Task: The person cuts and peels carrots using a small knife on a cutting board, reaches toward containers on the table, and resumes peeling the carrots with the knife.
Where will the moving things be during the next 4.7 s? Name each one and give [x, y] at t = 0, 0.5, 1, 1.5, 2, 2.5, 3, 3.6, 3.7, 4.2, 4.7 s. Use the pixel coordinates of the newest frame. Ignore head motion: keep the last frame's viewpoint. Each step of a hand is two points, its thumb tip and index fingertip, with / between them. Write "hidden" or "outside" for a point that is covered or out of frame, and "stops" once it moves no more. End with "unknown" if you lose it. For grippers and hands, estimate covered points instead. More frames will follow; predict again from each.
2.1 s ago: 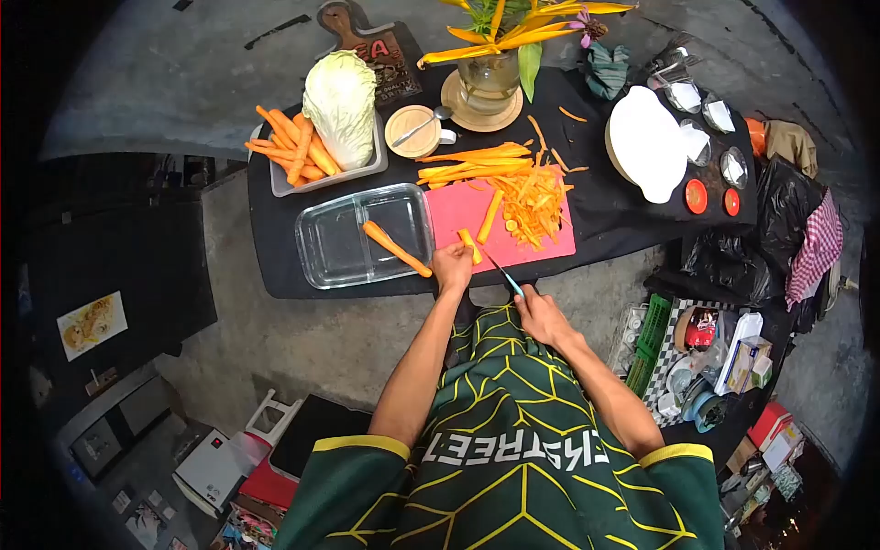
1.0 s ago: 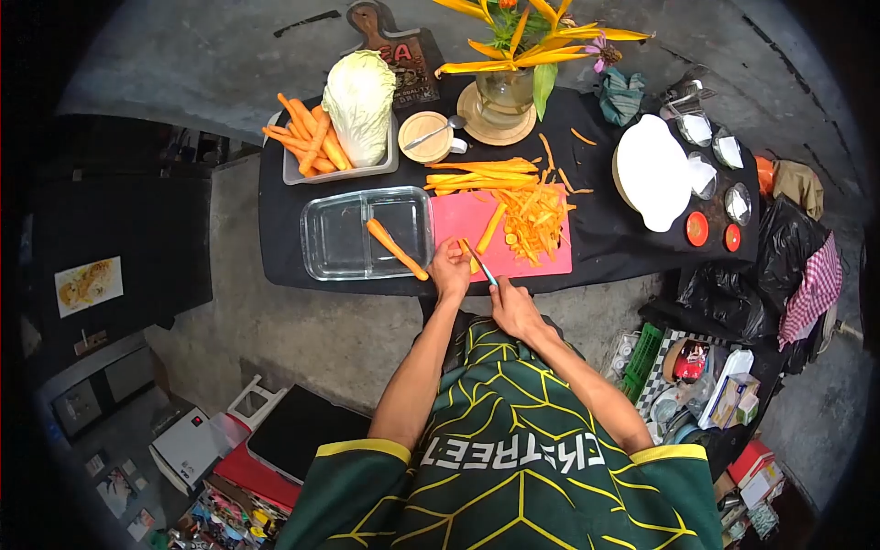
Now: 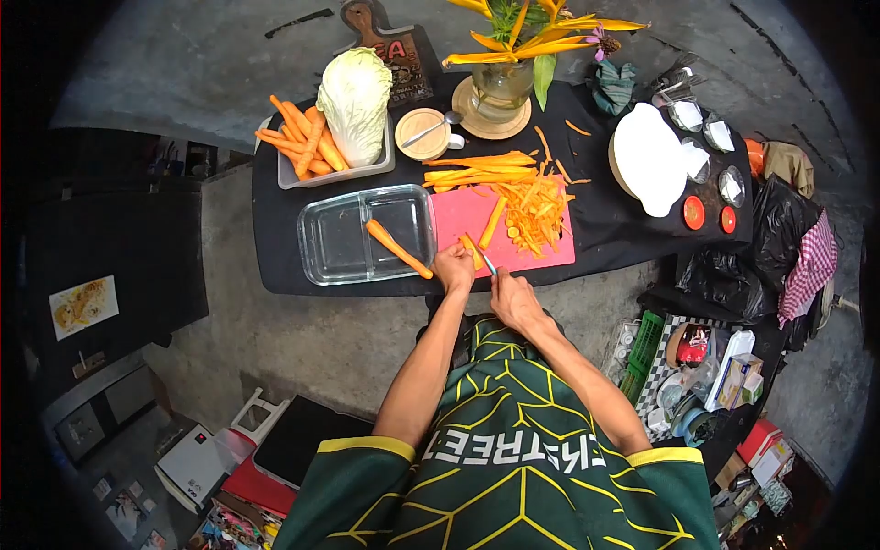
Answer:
right hand: [495, 278]/[502, 280] [496, 277]/[503, 279] [496, 273]/[502, 272] [494, 268]/[501, 268] [492, 265]/[500, 266] [495, 261]/[503, 267] [494, 263]/[499, 269] [496, 268]/[503, 273] [503, 273]/[510, 278] [494, 277]/[499, 279] [496, 272]/[504, 272]

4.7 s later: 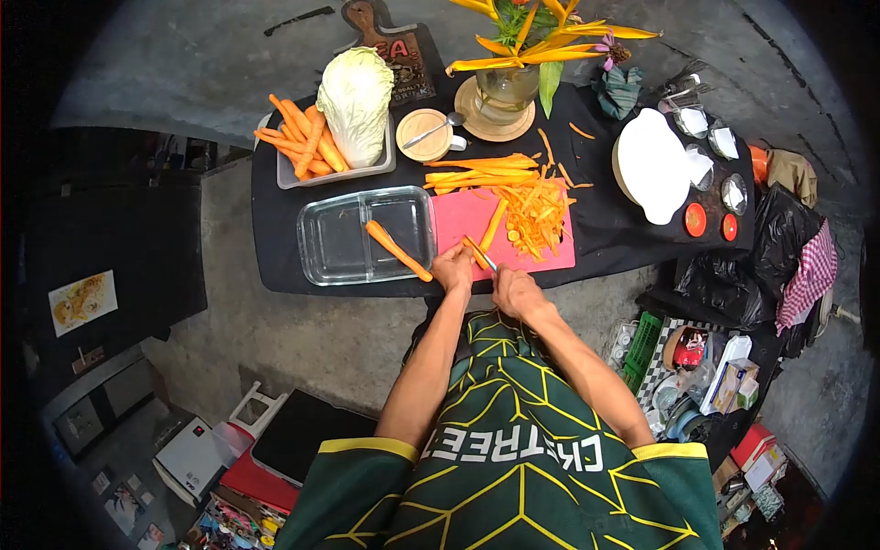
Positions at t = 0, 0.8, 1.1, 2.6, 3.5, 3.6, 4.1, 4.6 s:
right hand: [495, 276]/[503, 276] [503, 274]/[513, 273] [495, 275]/[502, 269] [489, 281]/[502, 278] [494, 290]/[504, 284] [494, 295]/[506, 286] [497, 296]/[504, 285] [504, 297]/[511, 288]

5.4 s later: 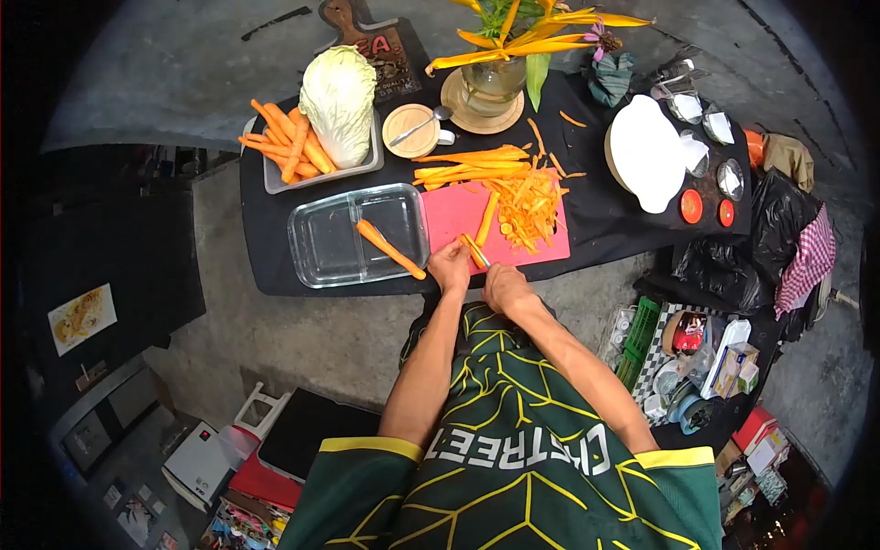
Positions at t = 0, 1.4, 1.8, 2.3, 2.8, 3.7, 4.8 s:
right hand: [482, 290]/[498, 281] [496, 294]/[505, 284] [482, 284]/[496, 279] [494, 273]/[503, 275] [495, 290]/[501, 283] [495, 294]/[501, 287] [497, 303]/[502, 294]

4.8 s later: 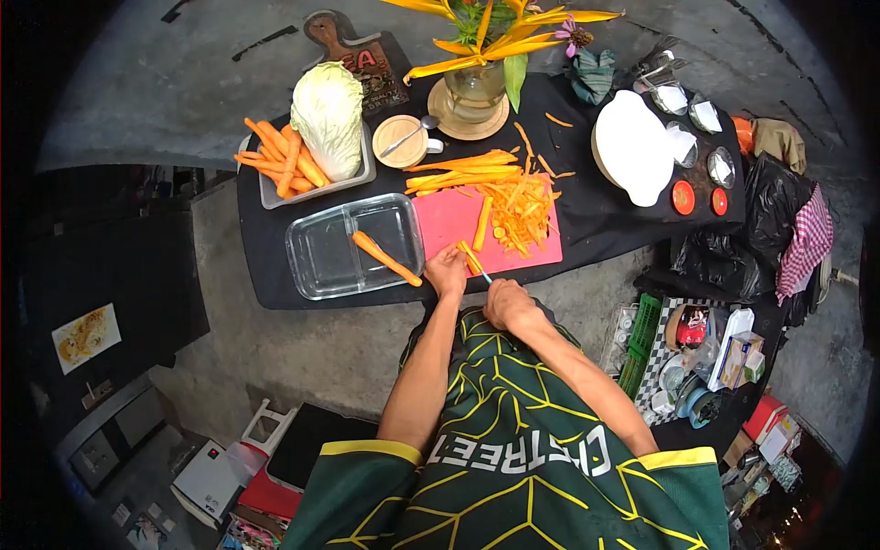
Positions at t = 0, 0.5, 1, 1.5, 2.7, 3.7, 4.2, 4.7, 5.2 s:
right hand: [493, 305]/[498, 296] [503, 302]/[510, 296] [507, 285]/[513, 286] [510, 285]/[516, 283] [496, 283]/[499, 279] [496, 285]/[505, 285] [496, 286]/[502, 283] [500, 293]/[505, 289] [503, 308]/[508, 303]

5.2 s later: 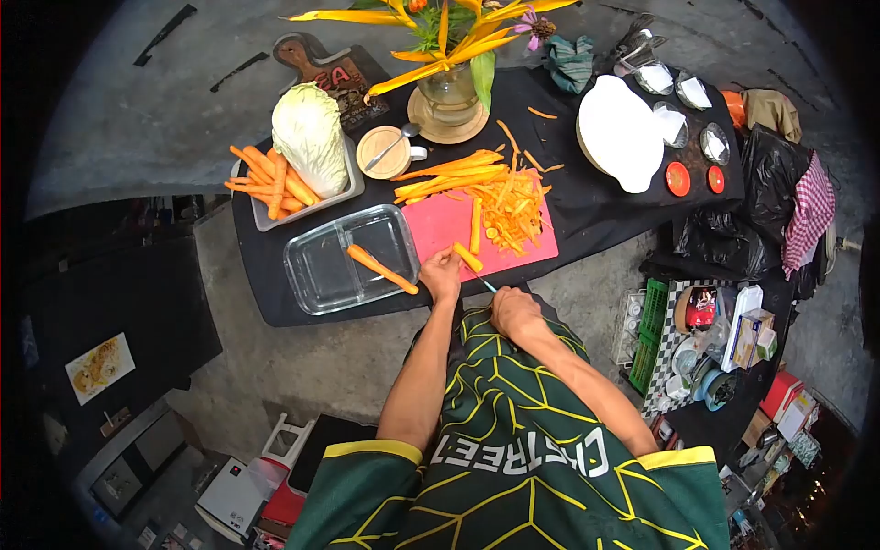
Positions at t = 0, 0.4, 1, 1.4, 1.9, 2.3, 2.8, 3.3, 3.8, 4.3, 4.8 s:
small knife with light blue handle: [484, 280] [501, 273] [508, 272] [501, 274] [499, 277] [490, 279] [477, 273] [491, 270] [496, 271] [486, 276] [486, 274]
left hand: [454, 253]/[450, 247] [452, 254]/[451, 240] [455, 273]/[453, 266] [453, 281]/[451, 277] [453, 278]/[452, 275] [452, 282]/[454, 274] [452, 283]/[451, 278] [454, 282]/[453, 276] stops
right hand: [500, 309]/[505, 304] [516, 294]/[525, 292] [520, 290]/[527, 294] [514, 287]/[522, 287] [512, 288]/[520, 287] [512, 285]/[517, 278] [496, 275]/[499, 271] [512, 272]/[513, 264] [512, 278]/[516, 271] [501, 284]/[505, 278] [502, 279]/[504, 273]

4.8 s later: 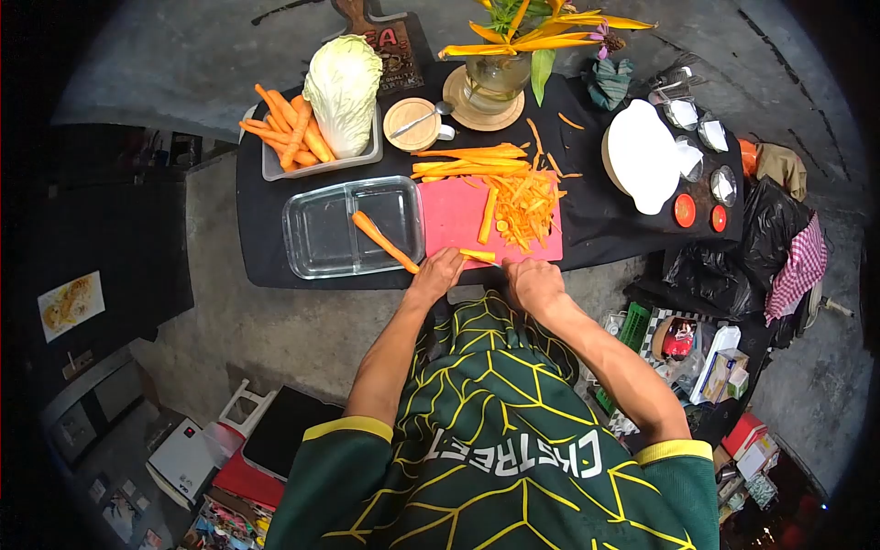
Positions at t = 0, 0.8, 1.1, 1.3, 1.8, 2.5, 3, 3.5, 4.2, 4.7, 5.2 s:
right hand: [510, 271]/[511, 267] [512, 272]/[517, 269] [516, 274]/[523, 273] [519, 277]/[525, 276] [515, 280]/[520, 280] [522, 278]/[524, 275] [519, 279]/[522, 274] [515, 278]/[517, 276] [521, 279]/[528, 281] [518, 281]/[525, 278] [519, 289]/[519, 286]

